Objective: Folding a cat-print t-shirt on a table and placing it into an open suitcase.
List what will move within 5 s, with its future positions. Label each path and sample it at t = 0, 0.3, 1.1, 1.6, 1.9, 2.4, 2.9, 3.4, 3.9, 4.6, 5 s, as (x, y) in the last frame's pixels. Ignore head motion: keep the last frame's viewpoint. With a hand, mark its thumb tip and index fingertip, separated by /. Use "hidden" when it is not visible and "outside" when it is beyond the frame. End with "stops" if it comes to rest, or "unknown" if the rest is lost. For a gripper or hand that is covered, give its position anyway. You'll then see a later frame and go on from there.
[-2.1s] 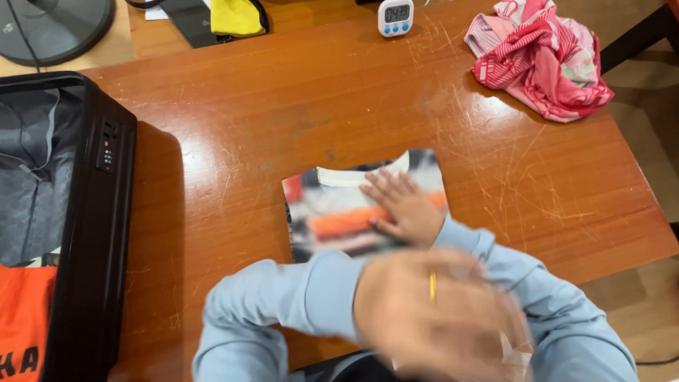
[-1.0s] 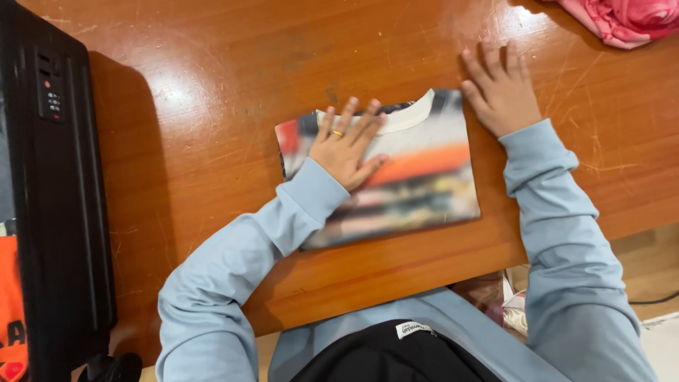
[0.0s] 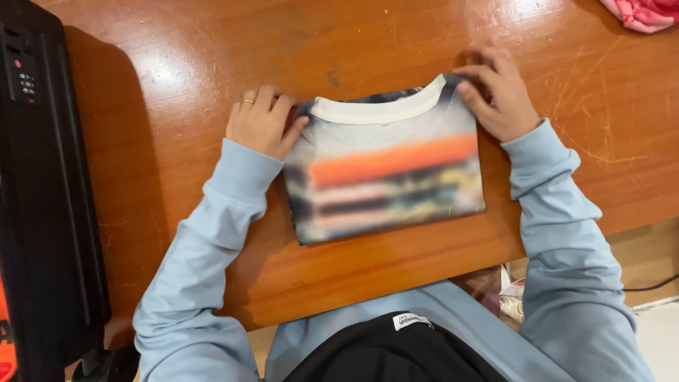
folded cat-print t-shirt: (384, 164) (384, 164) (381, 170) (376, 130) (378, 131) (378, 132) (375, 75) (378, 79) (373, 78) (384, 100) (382, 102)
left hand: (304, 122)/(290, 105) (290, 121)/(282, 115) (305, 134)/(295, 115) (380, 149)/(378, 104) (346, 139)/(326, 93) (367, 149)/(361, 102) (352, 74)/(346, 34) (355, 81)/(341, 31) (337, 154)/(346, 121) (288, 29)/(280, 27) (277, 27)/(271, 30)
right hand: (461, 92)/(460, 70) (468, 89)/(476, 64) (438, 113)/(451, 93) (395, 139)/(395, 95) (456, 107)/(465, 68) (377, 154)/(372, 110) (385, 71)/(411, 7) (388, 85)/(430, 27) (417, 144)/(423, 88) (473, 47)/(490, 25) (471, 34)/outside

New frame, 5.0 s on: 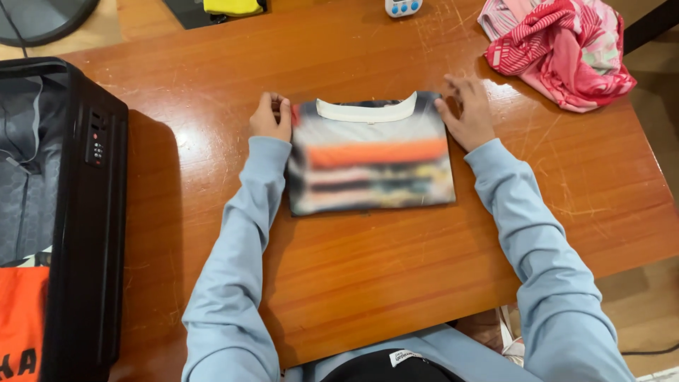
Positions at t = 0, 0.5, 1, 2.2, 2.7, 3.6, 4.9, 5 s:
folded cat-print t-shirt: (370, 154) (310, 209) (310, 209) (310, 209) (310, 209) (343, 180) (349, 197) (351, 197)
left hand: (287, 99)/(282, 101) (361, 168)/(358, 131) (345, 202)/(338, 162) (331, 261)/(321, 213) (304, 280)/(307, 217) (275, 214)/(277, 207) (266, 195)/(258, 180) (270, 171)/(253, 156)
right hand: (439, 102)/(447, 78) (393, 159)/(387, 121) (379, 181)/(368, 151) (353, 240)/(334, 209) (383, 252)/(359, 217) (420, 179)/(413, 173) (435, 147)/(430, 129) (407, 144)/(407, 125)

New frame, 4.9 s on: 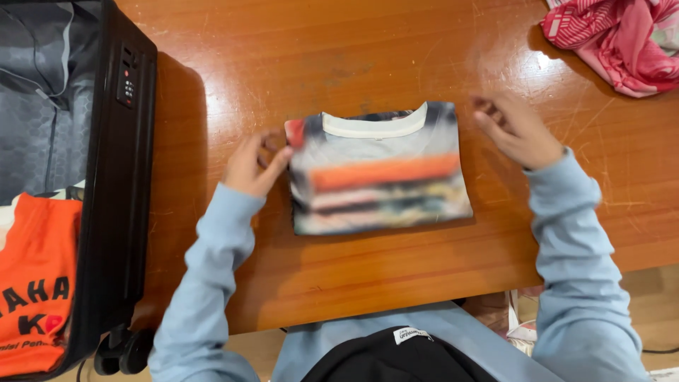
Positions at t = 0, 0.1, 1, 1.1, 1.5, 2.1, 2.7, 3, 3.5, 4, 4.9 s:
folded cat-print t-shirt: (379, 172) (380, 172) (422, 87) (415, 76) (386, 133) (387, 134) (393, 163) (393, 163) (402, 163) (388, 197) (285, 207)
left hand: (295, 161)/(288, 145) (300, 138)/(283, 120) (314, 116)/(322, 99) (318, 127)/(328, 123) (345, 206)/(347, 167) (353, 195)/(367, 171) (346, 196)/(313, 162) (331, 200)/(313, 159) (345, 202)/(348, 190) (298, 168)/(293, 139) (230, 212)/(212, 187)
right hand: (475, 129)/(472, 108) (444, 123)/(448, 102) (531, 75)/(531, 61) (548, 97)/(543, 83) (469, 184)/(465, 156) (463, 185)/(467, 176) (425, 193)/(434, 157) (435, 187)/(449, 147) (483, 186)/(468, 171) (453, 143)/(479, 92) (312, 186)/(321, 157)

